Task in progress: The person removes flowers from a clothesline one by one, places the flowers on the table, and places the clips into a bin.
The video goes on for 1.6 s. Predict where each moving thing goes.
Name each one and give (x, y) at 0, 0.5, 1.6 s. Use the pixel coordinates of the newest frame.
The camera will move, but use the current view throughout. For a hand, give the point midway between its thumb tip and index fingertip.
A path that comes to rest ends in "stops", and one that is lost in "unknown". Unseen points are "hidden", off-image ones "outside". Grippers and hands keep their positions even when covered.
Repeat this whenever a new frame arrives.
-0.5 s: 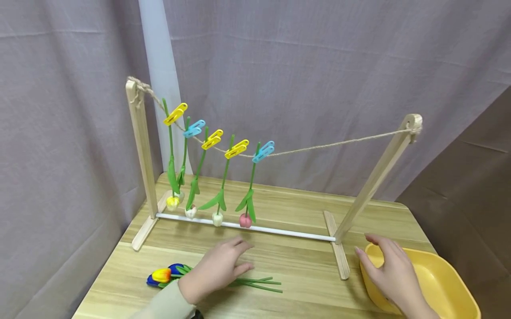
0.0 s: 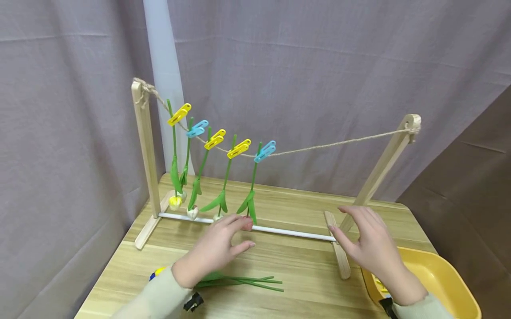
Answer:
left hand: (263, 232) (262, 208) (267, 175)
right hand: (341, 217) (320, 187) (276, 148)

